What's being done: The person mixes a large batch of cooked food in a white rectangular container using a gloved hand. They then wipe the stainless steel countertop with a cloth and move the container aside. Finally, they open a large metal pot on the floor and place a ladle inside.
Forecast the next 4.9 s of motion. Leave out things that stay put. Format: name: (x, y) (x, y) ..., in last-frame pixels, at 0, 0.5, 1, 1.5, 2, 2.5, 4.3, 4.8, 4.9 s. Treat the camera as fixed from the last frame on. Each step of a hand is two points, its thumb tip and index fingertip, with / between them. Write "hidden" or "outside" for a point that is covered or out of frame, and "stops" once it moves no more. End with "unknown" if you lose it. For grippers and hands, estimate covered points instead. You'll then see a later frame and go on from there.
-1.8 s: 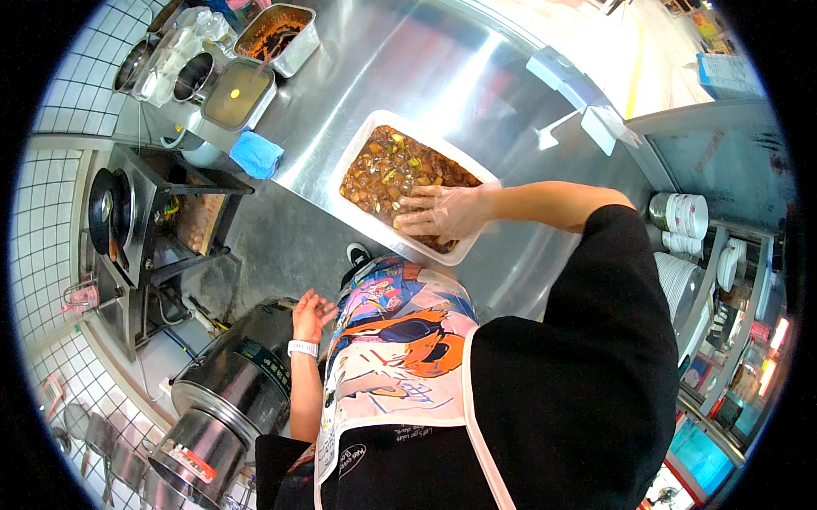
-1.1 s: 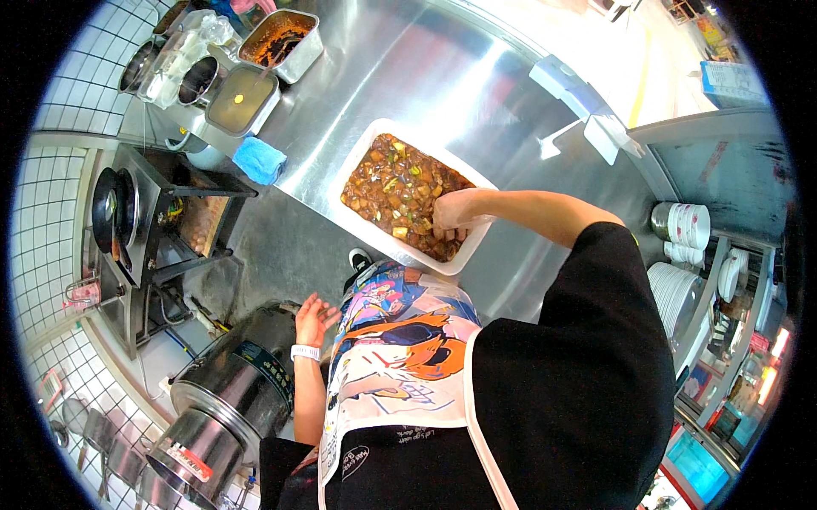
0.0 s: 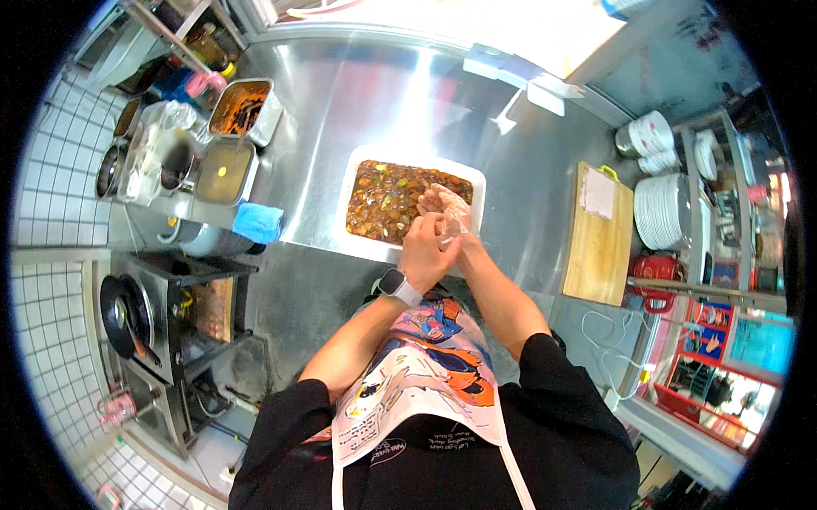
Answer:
clear plastic glove: (447, 208) (451, 216) (435, 209) (437, 216) (439, 214) (569, 313) (547, 353) stops
left hand: (450, 238)/(441, 221) (430, 219)/(426, 218) (420, 201)/(414, 199) (428, 199)/(424, 202) (409, 171)/(405, 173) (588, 288)/(584, 280) (552, 356)/(547, 353) (536, 394)/(532, 389) (528, 385)/(524, 382)
right hand: (440, 192)/(434, 187) (441, 192)/(441, 185) (422, 197)/(432, 179) (429, 207)/(430, 193) (487, 232)/(461, 215) (558, 327)/(548, 306) (518, 462)/(522, 454) (486, 508)/(495, 502) (482, 490)/(474, 495)

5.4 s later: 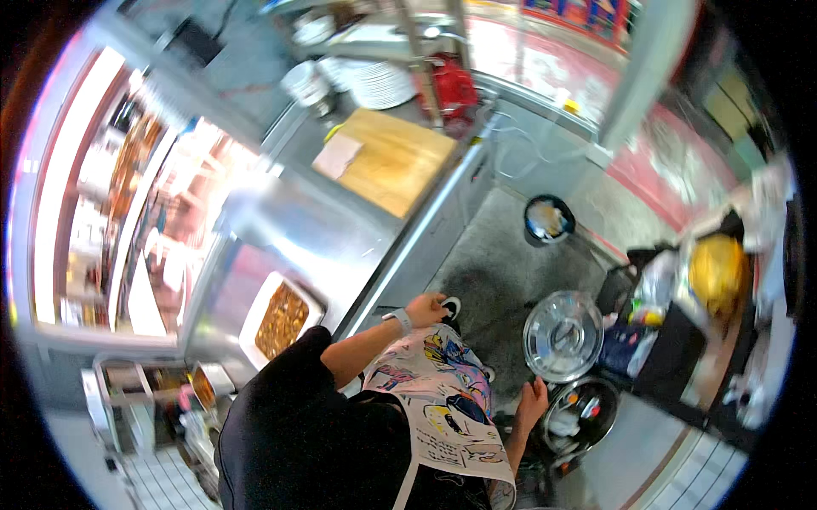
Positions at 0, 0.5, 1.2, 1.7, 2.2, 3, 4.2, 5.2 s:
white rectangular food container: (282, 321) (282, 321) (282, 321) (282, 321) (282, 321) (282, 321) (287, 328) (341, 272)
pink cloth: (337, 156) (353, 157) (417, 228) (411, 225) (344, 293) (356, 212) (326, 268) hidden
left hand: (445, 311)/(443, 298) (338, 159)/(333, 155) (416, 226)/(423, 219) (368, 242)/(397, 230) (336, 412)/(356, 411) (327, 398)/(342, 396) (270, 365)/(271, 365) (309, 310)/(309, 314)
right hand: (527, 384)/(538, 377) (492, 327)/(500, 319) (400, 252)/(408, 219) (406, 248)/(410, 236) (354, 314)/(331, 302) (355, 225)/(347, 211) (305, 291)/(313, 274) (361, 203)/(374, 210)

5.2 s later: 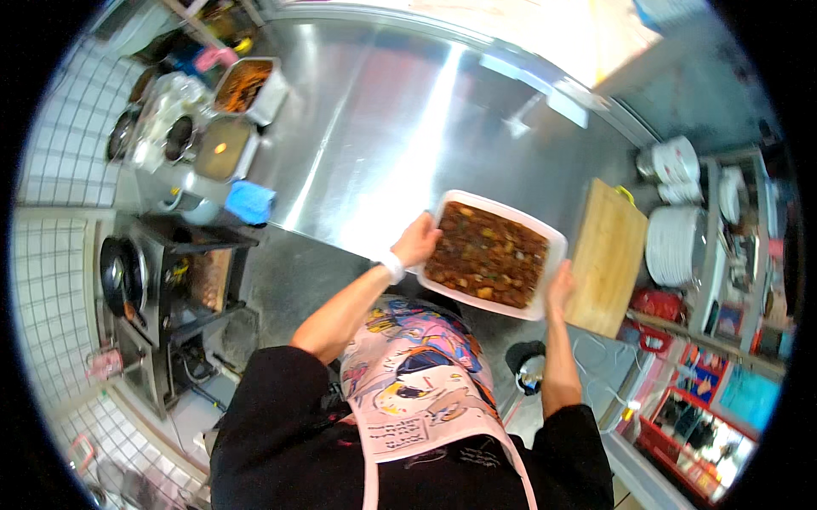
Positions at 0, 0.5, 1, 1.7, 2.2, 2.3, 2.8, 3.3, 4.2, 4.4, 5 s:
white rectangular food container: (489, 255) (533, 257) (613, 237) (628, 225) stops
pink cloth: hidden hidden (499, 257) (497, 251) (504, 244) (468, 231) (565, 283) (597, 282) stops
blue cloth: (250, 201) (250, 201) (250, 201) (250, 201) (248, 202) (250, 195) (301, 187) (531, 215) (341, 131) (352, 146) (316, 204)
left hand: (438, 231)/(431, 229) (481, 208)/(474, 208) (587, 199)/(577, 190) (487, 289)/(486, 286) (274, 220)/(253, 207) (274, 206)/(259, 194) (274, 180)/(292, 176) (479, 253)/(491, 222) (278, 332)/(280, 330) (267, 303)/(270, 301) (270, 316)/(272, 312)
right hand: (565, 263)/(554, 269) (598, 281)/(578, 283) (658, 261)/(644, 271) (506, 269)/(525, 245) (503, 239)/(501, 223) (487, 222)/(472, 212) (583, 294)/(574, 282) (550, 213)/(539, 197) (333, 153)/(331, 135) (350, 170)/(343, 153) (316, 228)/(312, 206)

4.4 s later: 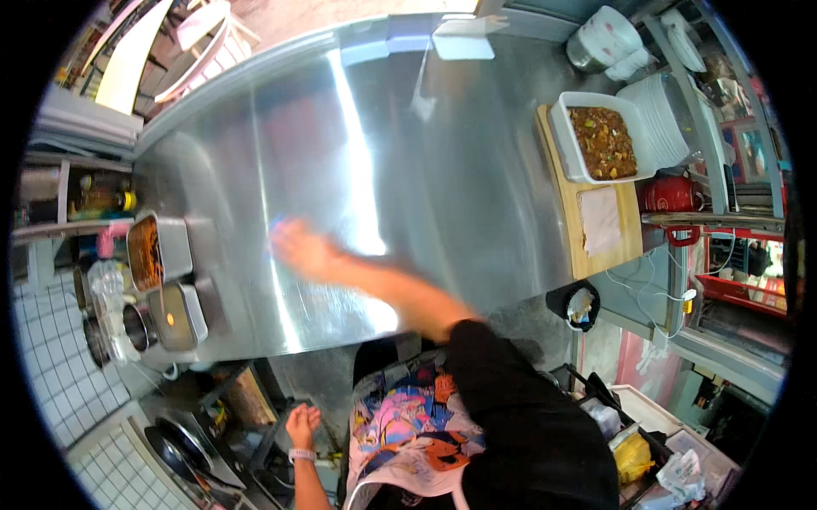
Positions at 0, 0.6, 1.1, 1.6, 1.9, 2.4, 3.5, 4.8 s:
blue cloth: (281, 232) (284, 316) (303, 315) (529, 269) (284, 319) (213, 299) hidden hidden
round steel pot lid: (531, 393) (531, 393) (531, 393) (531, 393) (531, 393) (531, 393) (514, 386) (470, 446)
left hand: (303, 410)/(304, 405) (313, 421)/(313, 415) (312, 421)/(314, 416) (343, 421)/(344, 417) (353, 444)/(355, 439) (406, 445)/(407, 440) (514, 382)/(514, 378) (465, 448)/(472, 442)
right hand: (294, 255)/(277, 243) (298, 334)/(280, 318) (310, 337)/(294, 321) (517, 279)/(531, 257) (298, 330)/(292, 302) (214, 310)/(204, 282) (368, 429)/(364, 415) (450, 470)/(449, 464)

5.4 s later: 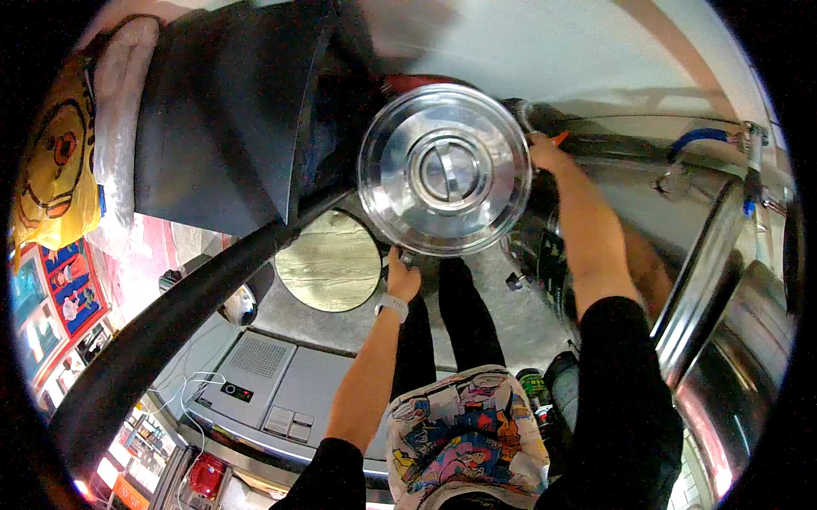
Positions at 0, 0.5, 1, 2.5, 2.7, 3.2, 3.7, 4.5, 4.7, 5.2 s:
left hand: (414, 265)/(393, 244) (418, 263)/(410, 266) (405, 263)/(404, 259) (416, 254)/(407, 245) (413, 254)/(406, 252) (438, 262)/(436, 265) (418, 269)/(399, 239) (413, 262)/(404, 266) (416, 258)/(408, 268) (415, 253)/(411, 274)
right hand: (527, 148)/(523, 142) (552, 169)/(555, 167) (537, 169)/(543, 155) (524, 174)/(545, 148) (521, 177)/(542, 148) (524, 180)/(542, 149) (530, 180)/(544, 155) (530, 176)/(538, 151) (530, 182)/(541, 154) (526, 176)/(546, 147)

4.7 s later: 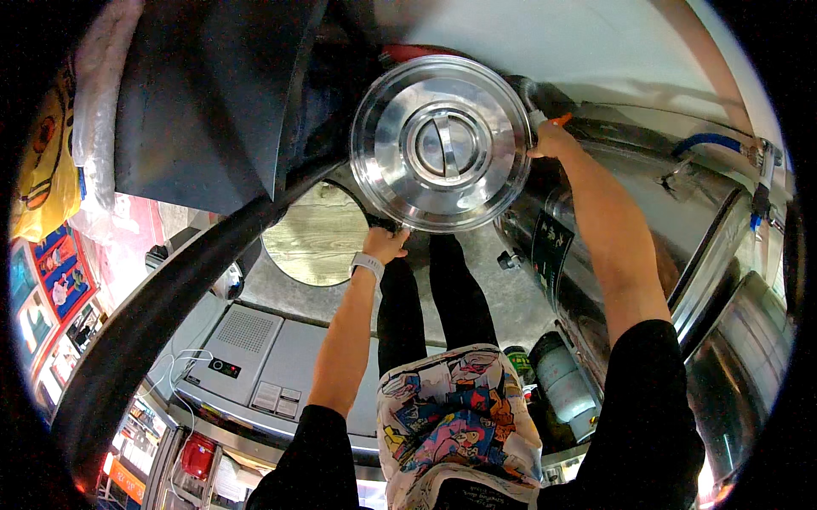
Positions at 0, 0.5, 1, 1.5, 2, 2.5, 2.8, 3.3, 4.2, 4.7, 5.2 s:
round steel pot lid: (440, 143) (440, 143) (440, 143) (442, 146) (459, 196) stops
steel stockpot with ladle and chopsticks: (738, 376) (738, 376) (738, 376) (738, 376) (738, 376) (738, 376) (760, 361) hidden (473, 127) (482, 95) (497, 61)
left hand: (408, 232)/(399, 242) (407, 227)/(402, 248) (404, 229)/(403, 233) (385, 212)/(399, 210) (403, 258)/(408, 255) unknown
right hand: (529, 161)/(541, 134) (524, 154)/(546, 127) (528, 147)/(524, 146) (526, 101)/(531, 119) (468, 207)/(468, 202) (700, 452)/(703, 421) unknown

